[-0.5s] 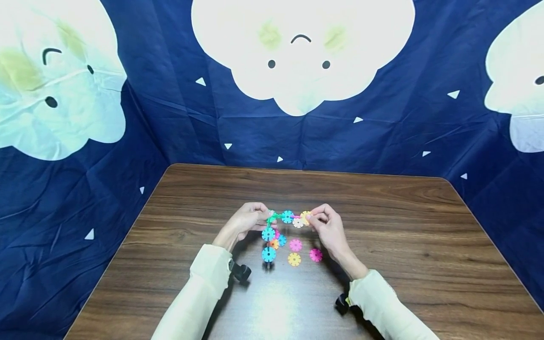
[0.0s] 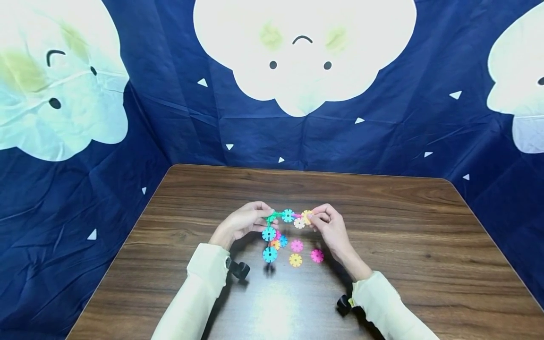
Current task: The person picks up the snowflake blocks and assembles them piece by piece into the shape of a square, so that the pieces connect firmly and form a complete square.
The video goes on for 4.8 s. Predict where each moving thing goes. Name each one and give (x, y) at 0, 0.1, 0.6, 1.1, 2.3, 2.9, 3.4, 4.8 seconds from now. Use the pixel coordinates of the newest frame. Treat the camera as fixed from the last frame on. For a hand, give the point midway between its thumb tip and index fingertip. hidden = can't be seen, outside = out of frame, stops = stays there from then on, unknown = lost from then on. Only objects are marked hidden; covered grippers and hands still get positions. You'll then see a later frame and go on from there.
multicolored snowflake block assembly: (272, 220) (271, 221) (273, 235) (274, 234) (279, 248) (274, 244) (274, 245) (288, 255)
magenta snowflake block: (317, 256) (317, 256) (317, 256) (317, 256) (317, 256) (317, 256) (316, 256) (306, 223)
left hand: (267, 215) (270, 213) (282, 222) (287, 218) (291, 218) (277, 212) (272, 213) (284, 222)
right hand: (304, 216) (302, 216) (301, 213) (301, 209) (294, 214) (304, 240) (312, 256) (300, 225)

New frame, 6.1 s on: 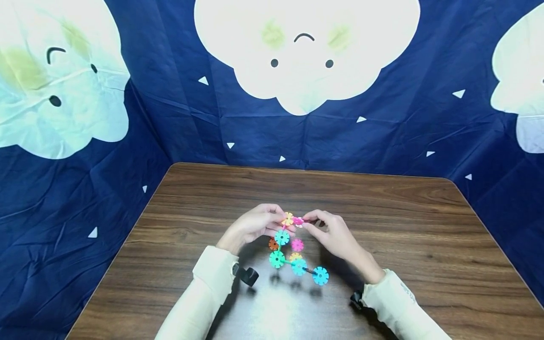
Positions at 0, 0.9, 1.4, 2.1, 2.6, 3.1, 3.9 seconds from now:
multicolored snowflake block assembly: (284, 251) (275, 247) (276, 246) (281, 248) (283, 249) (285, 249) (274, 239)
magenta snowflake block: (298, 221) (288, 218) (290, 218) (293, 220) (296, 221) (297, 220) (285, 211)
pink snowflake block: (298, 245) (298, 245) (303, 229) (304, 224) (305, 224) (305, 223) (293, 214)
left hand: (279, 220) (269, 216) (271, 216) (275, 219) (277, 219) (277, 218) (267, 211)
right hand: (295, 225) (293, 247) (298, 231) (300, 224) (301, 226) (300, 225) (297, 233)

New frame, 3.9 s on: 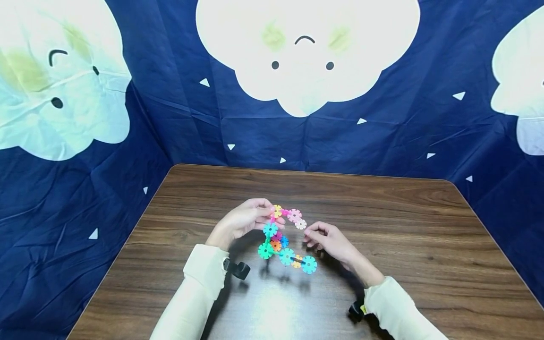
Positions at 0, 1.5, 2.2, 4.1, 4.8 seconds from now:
multicolored snowflake block assembly: (275, 241) (274, 241) (276, 242) (269, 231) (268, 230)
magenta snowflake block: (286, 212) (284, 212) (287, 213) (277, 203) (277, 202)
pink snowflake block: (294, 215) (293, 215) (296, 216) (286, 205) (286, 204)
yellow-orange snowflake block: (297, 262) (303, 245) (310, 218) (297, 206) (297, 205)
left hand: (268, 213) (267, 212) (269, 213) (260, 205) (259, 203)
right hand: (298, 235) (300, 244) (305, 219) (290, 233) (278, 239)

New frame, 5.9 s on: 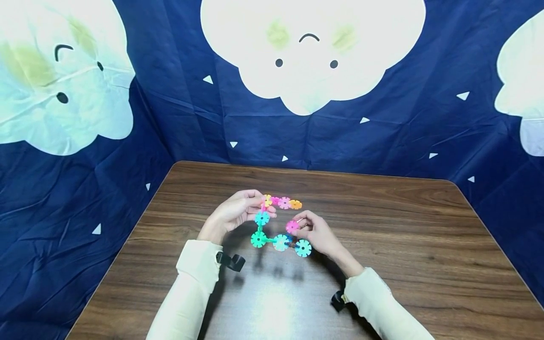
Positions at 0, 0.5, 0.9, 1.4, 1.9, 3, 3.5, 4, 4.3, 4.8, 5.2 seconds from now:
multicolored snowflake block assembly: (267, 229) (269, 230) (271, 231) (273, 234) (276, 236) (277, 235) (277, 234) (278, 236) (278, 236) (281, 237) (283, 241)
magenta snowflake block: (275, 201) (277, 203) (280, 204) (282, 206) (284, 208) (286, 207) (284, 207) (285, 209) (285, 209) (287, 208) (287, 213)
pink snowflake block: (284, 202) (286, 205) (289, 205) (291, 208) (293, 210) (294, 209) (293, 209) (294, 211) stops
yellow-orange snowflake block: (296, 204) (297, 207) (300, 207) (302, 210) (304, 212) stops
pink snowflake block: (292, 227) (310, 209) (311, 209) (312, 212) stops
left hand: (258, 202) (259, 203) (261, 203) (265, 206) (268, 207) (269, 206) (269, 206) (270, 208) (270, 208) (270, 210) (272, 214)
right hand: (286, 227) (305, 210) (306, 210) (306, 211) (308, 212) (308, 212) (307, 213) (307, 213) (307, 214) (309, 208) (308, 209)

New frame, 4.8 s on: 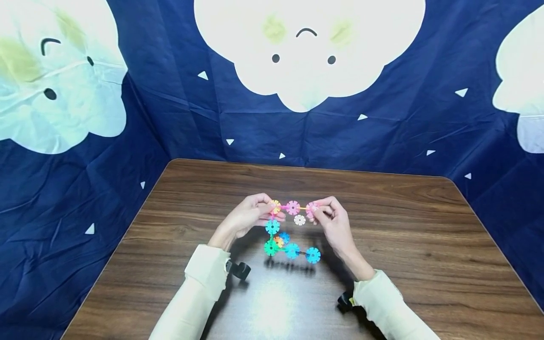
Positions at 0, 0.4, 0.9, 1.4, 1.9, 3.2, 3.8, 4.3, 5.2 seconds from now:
multicolored snowflake block assembly: (278, 236) (281, 240) (288, 248) (292, 258) (298, 272) (301, 284) stops
magenta snowflake block: (284, 207) (285, 212) (288, 220) (290, 230) (291, 248) (287, 264) stops
pink snowflake block: (292, 208) (293, 212) (297, 219) (299, 228) (300, 243) (294, 256) (294, 256) (295, 256) (290, 256)
yellow-orange snowflake block: (303, 210) (303, 211) (306, 218) (308, 226) (307, 239) (299, 249) (300, 249) (302, 250) (295, 247)
pink snowflake block: (312, 210) (313, 210) (314, 217) (316, 225) (314, 234) (305, 243) (306, 243) (308, 244) (301, 240)
white snowflake block: (299, 220) (299, 220) (299, 220) (299, 220) (299, 220) (299, 220) (302, 220) (316, 224) (313, 243)
left hand: (267, 209) (269, 212) (272, 221) (275, 232) (276, 249) (287, 237) (294, 239) (298, 242) (289, 239)
right hand: (306, 207) (306, 208) (307, 213) (309, 222) (306, 232) (297, 219) (301, 221) (312, 226) (308, 244)

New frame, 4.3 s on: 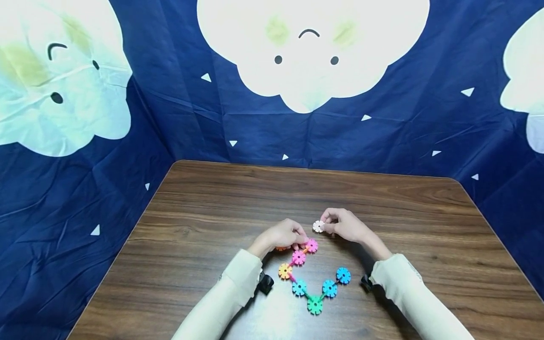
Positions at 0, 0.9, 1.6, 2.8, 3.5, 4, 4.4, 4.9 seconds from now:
multicolored snowflake block assembly: (304, 285) (303, 286) (301, 288) (303, 291) (299, 292) stops
magenta snowflake block: (292, 264) (287, 266) (284, 271) (282, 285) (279, 285) stops
pink snowflake block: (298, 258) (293, 257) (289, 261) (282, 273) (279, 273) (274, 273) stops
yellow-orange snowflake block: (305, 251) (298, 249) (293, 252) (283, 262) (280, 261) (276, 262) stops
pink snowflake block: (311, 246) (304, 241) (297, 243) (284, 252) (282, 251) (276, 255) stops
white snowflake block: (319, 226) (316, 244) (306, 246) (292, 250) (288, 250) stops
left hand: (301, 243) (293, 241) (286, 243) (274, 253) (270, 253) stops
right hand: (315, 228) (311, 246) (303, 248) (286, 254) (282, 255) (283, 237) stops

